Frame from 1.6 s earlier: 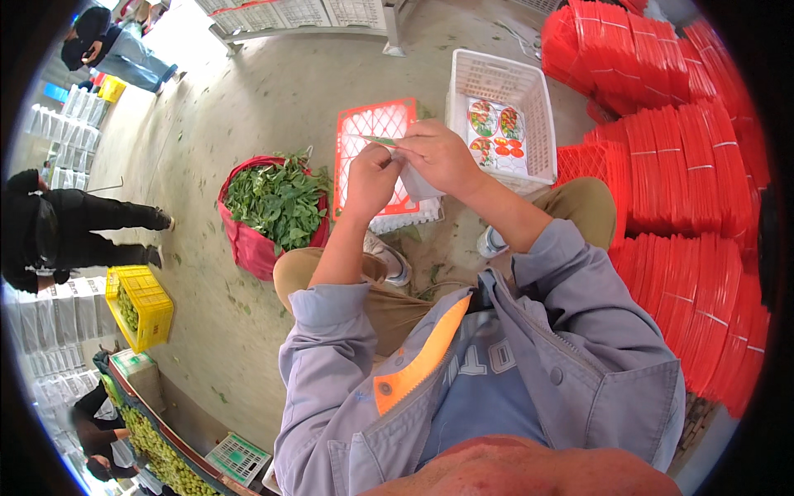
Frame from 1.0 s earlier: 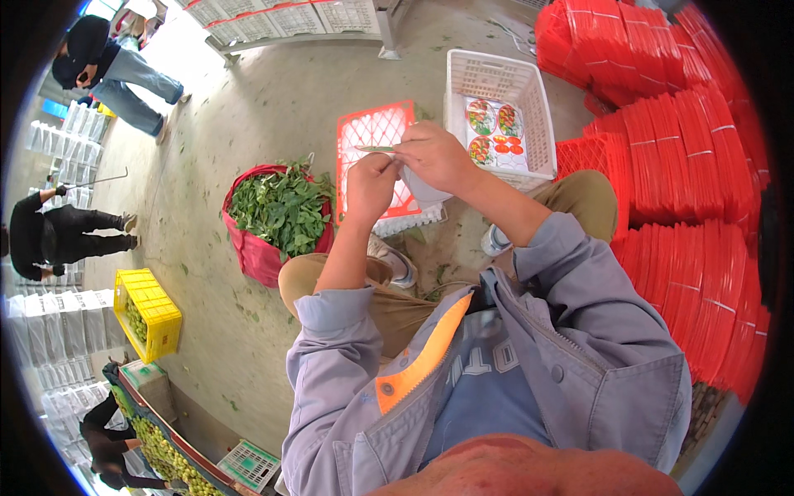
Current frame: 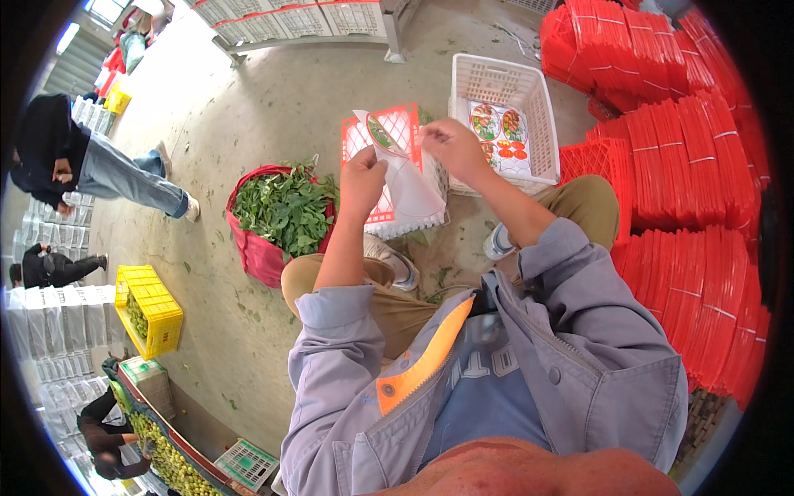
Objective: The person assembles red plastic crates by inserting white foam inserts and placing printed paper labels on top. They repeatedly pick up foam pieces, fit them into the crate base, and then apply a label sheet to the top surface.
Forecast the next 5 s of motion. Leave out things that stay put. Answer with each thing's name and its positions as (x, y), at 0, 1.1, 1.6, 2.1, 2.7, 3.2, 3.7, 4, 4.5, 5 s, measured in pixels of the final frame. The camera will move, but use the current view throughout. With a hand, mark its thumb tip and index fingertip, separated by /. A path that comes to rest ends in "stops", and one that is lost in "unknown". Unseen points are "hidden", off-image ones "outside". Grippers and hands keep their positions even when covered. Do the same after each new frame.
large white label backing sheet: (404, 180) (348, 146) (253, 160) (282, 160) (284, 157) (288, 156) (299, 155) (306, 150) (361, 162) (362, 161)
large oval fruit label: (382, 133) (409, 105) (378, 128) (379, 162) (381, 158) (383, 161) (377, 165) (378, 166) hidden hidden
left hand: (384, 164)/(391, 155) (300, 164)/(285, 134) (226, 148)/(227, 136) (240, 137)/(241, 128) (244, 141)/(245, 131) (246, 138)/(248, 130) (252, 134)/(254, 126) (261, 128)/(263, 120) (310, 114)/(313, 87) (308, 140)/(311, 122)
right hand: (420, 143)/(422, 133) (452, 113)/(448, 113) (400, 147)/(396, 140) (382, 167)/(380, 163) (387, 172)/(386, 171) (388, 175)/(389, 174) (377, 168)/(368, 148) (381, 178)/(370, 159) (423, 132)/(396, 157) (431, 173)/(424, 166)

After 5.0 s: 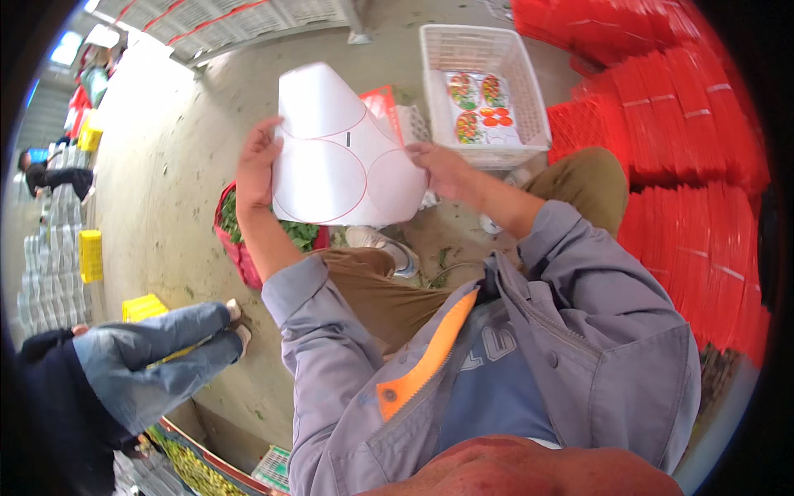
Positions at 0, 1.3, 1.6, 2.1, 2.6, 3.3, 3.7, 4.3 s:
large white label backing sheet: (340, 155) (544, 83) stops
sheet of small red oval stickers: (499, 128) (499, 128) (499, 128) (499, 128) (502, 126) (396, 102) (368, 90) (376, 102)
small red oval sticker: (490, 122) (490, 122) (490, 122) (490, 122) (494, 120) (378, 88) (373, 90) (367, 91)
small red oval sticker: (505, 122) (505, 122) (505, 122) (505, 122) (482, 108) (432, 84) hidden hidden
left hand: (277, 149)/(276, 128) (340, 162)/(338, 142) (330, 176)/(325, 157) (328, 178)/(325, 159) (335, 171)/(330, 153) (403, 114)/(403, 111) (382, 113)/(380, 115) (379, 121)/(378, 121)
right hand: (414, 158)/(405, 151) (505, 90)/(507, 83) (464, 97)/(466, 86) (504, 120)/(505, 111) (508, 133)/(518, 109) (424, 100)/(409, 70) (389, 106)/(381, 92) (393, 106)/(383, 98)

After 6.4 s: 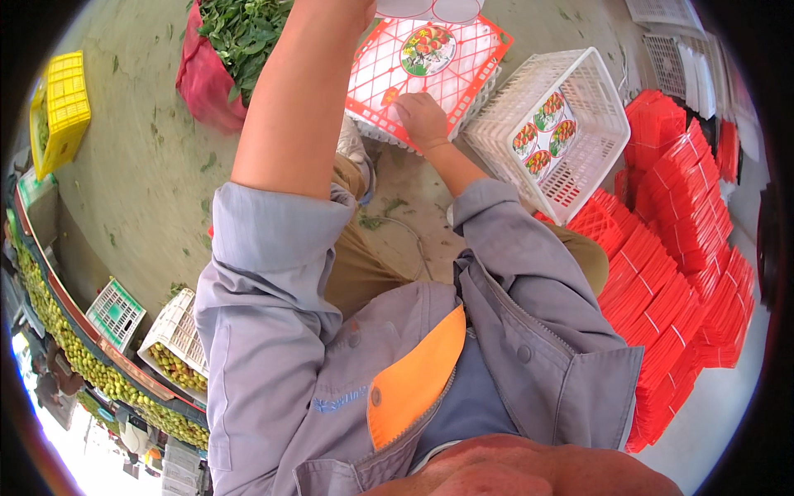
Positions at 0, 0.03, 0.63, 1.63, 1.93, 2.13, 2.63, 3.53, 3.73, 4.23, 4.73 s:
sheet of small red oval stickers: (429, 7) (429, 8) (436, 8) (515, 40) (547, 77) (570, 78) (580, 98) (547, 93) (516, 43) outside outside
small red oval sticker: hidden hidden hidden (556, 35) (571, 86) (587, 78) (593, 85) (587, 96) (602, 82) (473, 13) (458, 17)
left hand: outside outside outside (497, 14)/(510, 0) (554, 86)/(554, 61) (562, 77)/(559, 59) (570, 91)/(571, 87) (536, 66)/(532, 67) (506, 10)/(498, 8) outside outside
right hand: (398, 105)/(399, 102) (397, 106)/(399, 103) (398, 117)/(399, 113) (583, 55)/(544, 34) (570, 96)/(574, 73) (598, 99)/(636, 92) (584, 108)/(600, 102) (591, 98)/(584, 95) (620, 102)/(607, 92) (470, 20)/(473, 16) (457, 22)/(457, 19)

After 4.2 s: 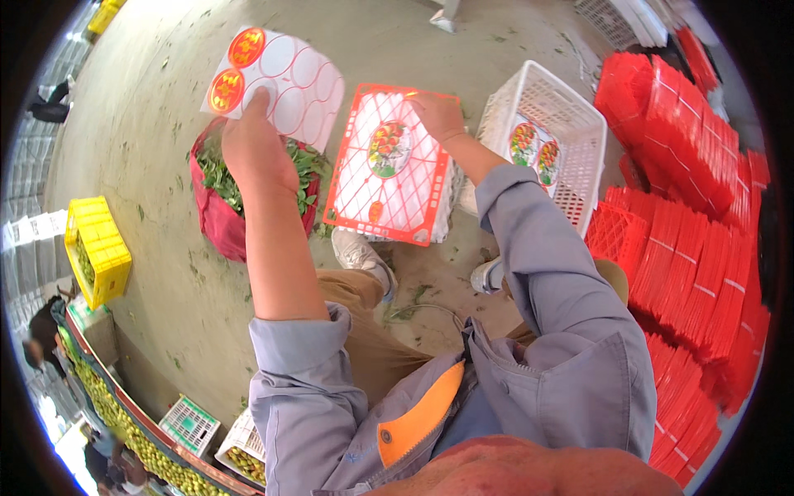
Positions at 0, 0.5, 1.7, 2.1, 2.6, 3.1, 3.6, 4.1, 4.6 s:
large oval fruit label: (388, 149) (388, 149) (388, 149) (388, 149) (388, 149) (388, 149) (296, 73) hidden hidden
sheet of small red oval stickers: (280, 87) (287, 85) (297, 88) (323, 74) (511, 179) (546, 165) (540, 148) (547, 135) (539, 153)
red crate lid with white foam: (392, 162) (392, 162) (392, 162) (392, 162) (392, 162) (392, 162) (276, 91) (204, 315) (331, 322)
left hand: (261, 87)/(264, 90) (274, 91)/(282, 86) (285, 92)/(293, 83) (315, 79)/(323, 74) (474, 182)/(458, 162) (431, 227)/(412, 186) (207, 265)/(215, 190) (250, 377)/(231, 364) (352, 381)/(340, 371)
right hand: (411, 104)/(412, 98) (407, 105)/(406, 102) (405, 124)/(405, 105) (433, 100)/(421, 99) (539, 174)/(530, 162) (566, 154)/(559, 146) (564, 136)/(556, 129) (555, 152)/(557, 130) (557, 147)/(545, 147)

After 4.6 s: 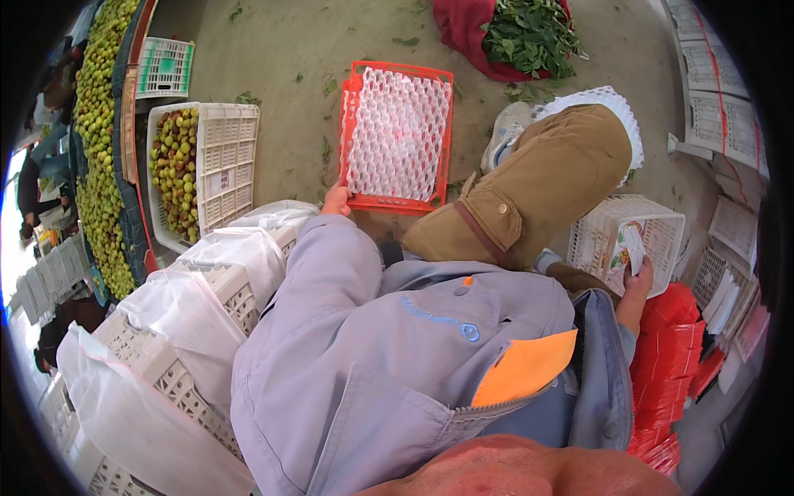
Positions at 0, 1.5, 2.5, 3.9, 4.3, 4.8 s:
large oval fruit label: hidden hidden hidden (677, 34) outside outside
sheet of small red oval stickers: (634, 248) (637, 250) (636, 273) hidden hidden hidden
small red oval sticker: hidden hidden hidden (571, 17) outside (323, 25)
red crate lid with white foam: (397, 136) (449, 100) (484, 26) (666, 60) outside outside
red crate lid with white foam: (397, 131) (442, 87) (501, 31) (680, 92) (599, 14) outside
left hand: (349, 190)/(349, 173) (434, 142)/(422, 97) (463, 51)/(450, 9) (374, 141)/(369, 115) (398, 246)/(398, 240) (397, 245)/(397, 237)
right hand: (645, 259)/(640, 250) (650, 262)/(647, 254) (643, 281)/(642, 277) (715, 136)/(708, 116) (650, 36)/(638, 24) outside

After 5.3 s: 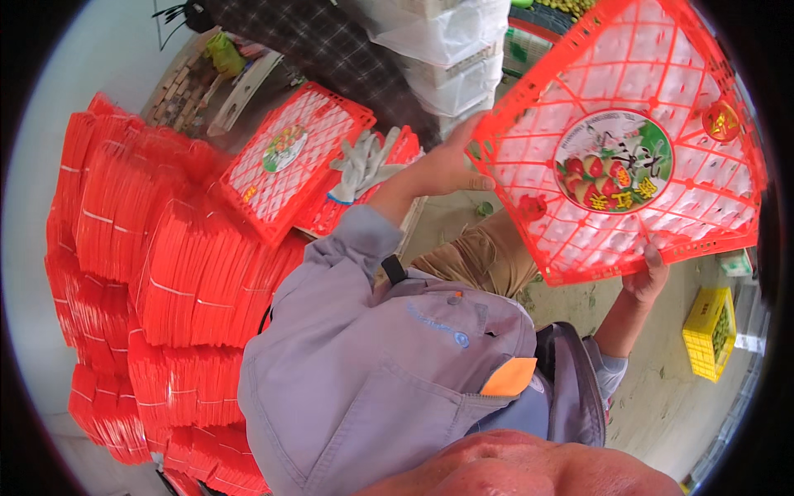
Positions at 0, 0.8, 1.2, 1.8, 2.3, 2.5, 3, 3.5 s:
large oval fruit label: (613, 161) (262, 159) (264, 159) (264, 159) (264, 159) (264, 159) (264, 159) hidden
red crate lid with white foam: (620, 151) (276, 164) (279, 163) (288, 151) stops
red crate lid with white foam: (623, 161) (277, 169) (282, 167) hidden hidden hidden hidden hidden
left hand: (489, 180)/(483, 112) (203, 188)/(207, 168) (246, 126)/(252, 101) (435, 209)/(476, 194) (519, 267)/(552, 248) (534, 263)/(559, 251) (541, 263)/(564, 258) (578, 222)/(591, 190)
right hand: (649, 251)/(653, 233) (399, 246)/(387, 230) (576, 254)/(570, 243) (557, 327)/(555, 327) (559, 342)/(567, 338) (535, 348)/(538, 346) (540, 338)/(543, 335) (539, 337)/(544, 335)

